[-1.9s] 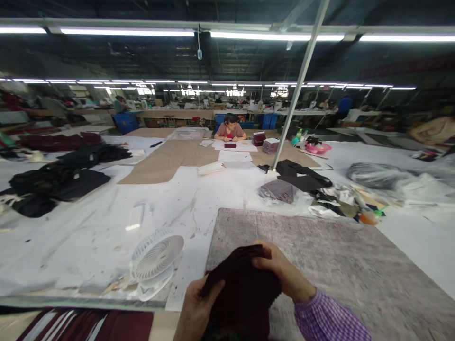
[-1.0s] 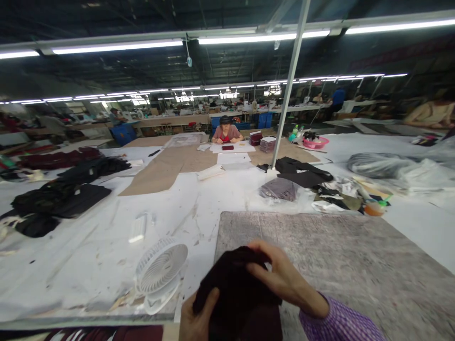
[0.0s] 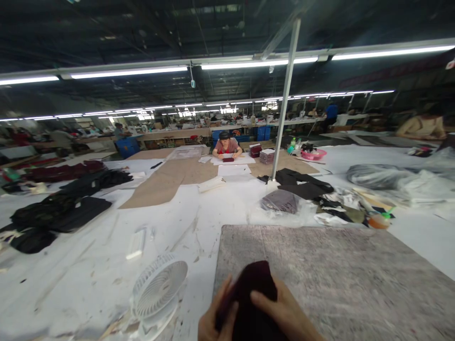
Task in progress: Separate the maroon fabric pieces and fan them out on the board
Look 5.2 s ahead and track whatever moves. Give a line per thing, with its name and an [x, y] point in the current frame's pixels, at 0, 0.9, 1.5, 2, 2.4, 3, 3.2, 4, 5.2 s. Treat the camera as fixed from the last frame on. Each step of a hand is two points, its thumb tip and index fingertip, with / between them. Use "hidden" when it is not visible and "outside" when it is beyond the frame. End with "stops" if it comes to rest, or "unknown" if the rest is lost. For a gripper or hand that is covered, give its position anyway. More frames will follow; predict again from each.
stack of maroon fabric pieces: [250, 303] [257, 323] [264, 325] [257, 319] [256, 319] [259, 318] [260, 316] [257, 318] [259, 323]
left hand: [232, 294]/[234, 281] [240, 309]/[241, 290] [244, 309]/[246, 296] [240, 303]/[242, 284] [241, 301]/[242, 276] [225, 282]/[254, 274] [236, 295]/[241, 268] [230, 288]/[240, 282] [248, 315]/[247, 285]
right hand: [252, 294]/[249, 287] [255, 297]/[254, 297] [258, 294]/[258, 292] [265, 288]/[272, 257] [274, 304]/[271, 282] [271, 296]/[268, 293] [270, 294]/[268, 290] [269, 298]/[267, 296] [270, 290]/[271, 284]

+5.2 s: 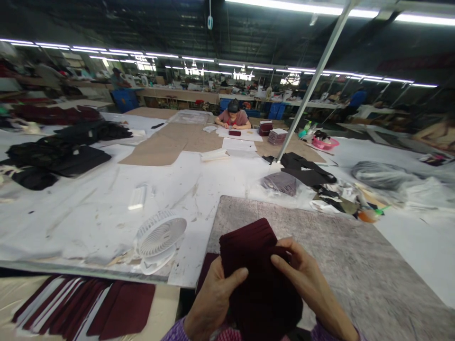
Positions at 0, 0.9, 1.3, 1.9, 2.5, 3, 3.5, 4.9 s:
left hand: [251, 271]/[251, 246] [254, 270]/[256, 249] [250, 267]/[253, 248] [233, 248]/[244, 238] [230, 251]/[240, 236] [251, 272]/[251, 248] [244, 256]/[248, 241] [224, 248]/[236, 232]
right hand: [273, 254]/[273, 249] [271, 253]/[270, 254] [275, 258]/[275, 242] [270, 260]/[265, 251] [270, 260]/[265, 253] [273, 258]/[274, 241] [270, 260]/[264, 247] [266, 255]/[260, 245]

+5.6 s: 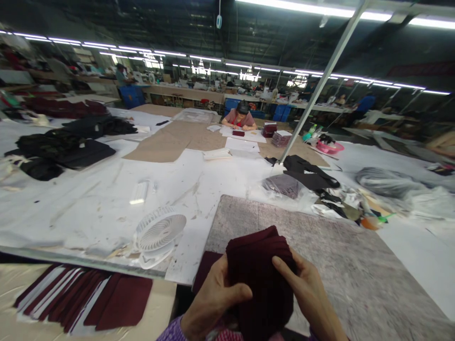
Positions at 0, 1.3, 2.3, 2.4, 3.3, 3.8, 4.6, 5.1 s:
stack of maroon fabric pieces: [260, 280] [255, 271] [255, 270] [256, 268] [285, 264] [280, 312] [253, 297] [249, 289]
left hand: [250, 279]/[253, 245] [245, 259]/[242, 233] [222, 242]/[235, 233] [220, 241]/[234, 233] [238, 259]/[243, 250] [217, 282]/[227, 279] [219, 270]/[225, 265] [211, 264]/[220, 268]
right hand: [272, 256]/[267, 244] [273, 262]/[263, 251] [275, 268]/[272, 270] [274, 266]/[269, 264] [293, 256]/[291, 255] [270, 293]/[270, 298] [248, 280]/[245, 283] [249, 272]/[251, 273]

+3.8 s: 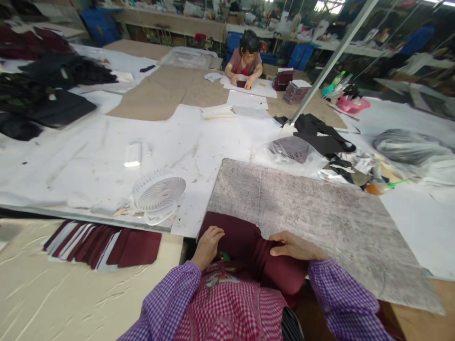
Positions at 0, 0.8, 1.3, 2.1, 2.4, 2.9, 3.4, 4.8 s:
stack of maroon fabric pieces: [279, 265] [253, 251] [249, 244] stops
left hand: [219, 238]/[229, 236] [221, 229]/[227, 224] [213, 223]/[222, 226] [223, 230]/[224, 228] [237, 239]/[240, 235] [237, 243]/[244, 237] [236, 243]/[244, 233] [240, 242]/[242, 237]
right hand: [271, 250]/[270, 254] [249, 238]/[246, 240] [250, 230]/[252, 230] [250, 229]/[252, 227] [251, 229]/[252, 226] [253, 228]/[248, 221] [253, 241]/[244, 237] [251, 254]/[245, 249]

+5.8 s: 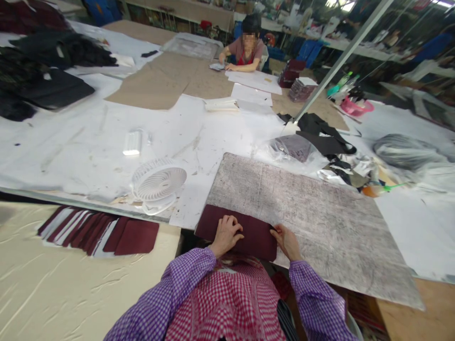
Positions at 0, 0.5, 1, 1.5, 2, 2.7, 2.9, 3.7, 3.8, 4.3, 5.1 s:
left hand: [243, 234]/[240, 230] [246, 238]/[241, 231] [243, 234]/[239, 231] [243, 236]/[241, 231] [240, 235]/[240, 232] [242, 237]/[241, 232] [242, 239]/[241, 233] [240, 236]/[244, 231] [241, 235]/[246, 231] [245, 240]/[251, 236] [245, 240]/[251, 236]
right hand: [271, 229]/[273, 231] [272, 230]/[274, 230] [271, 227]/[272, 223] [275, 230]/[277, 228] [260, 223]/[258, 221] [248, 218]/[249, 217] [247, 219]/[248, 218] [277, 229]/[277, 226] [281, 231]/[282, 228] [274, 233]/[278, 233] [275, 232]/[277, 231]

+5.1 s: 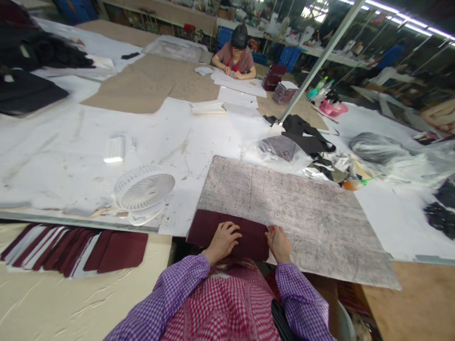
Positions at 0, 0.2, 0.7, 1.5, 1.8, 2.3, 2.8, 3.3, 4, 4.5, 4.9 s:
left hand: [238, 242]/[243, 238] [238, 242]/[243, 238] [238, 241]/[240, 236] [245, 236]/[242, 232] [243, 237]/[243, 235] [238, 230]/[238, 227] [231, 235]/[240, 232] [229, 243]/[243, 234] stops
right hand: [266, 231]/[269, 230] [265, 229]/[268, 228] [252, 238]/[249, 236] [255, 238]/[251, 235] [252, 236]/[247, 222] [263, 230]/[263, 232] [262, 230]/[263, 233] [261, 232]/[263, 233] [261, 233]/[263, 232] [264, 232]/[266, 226] [246, 232]/[240, 226]

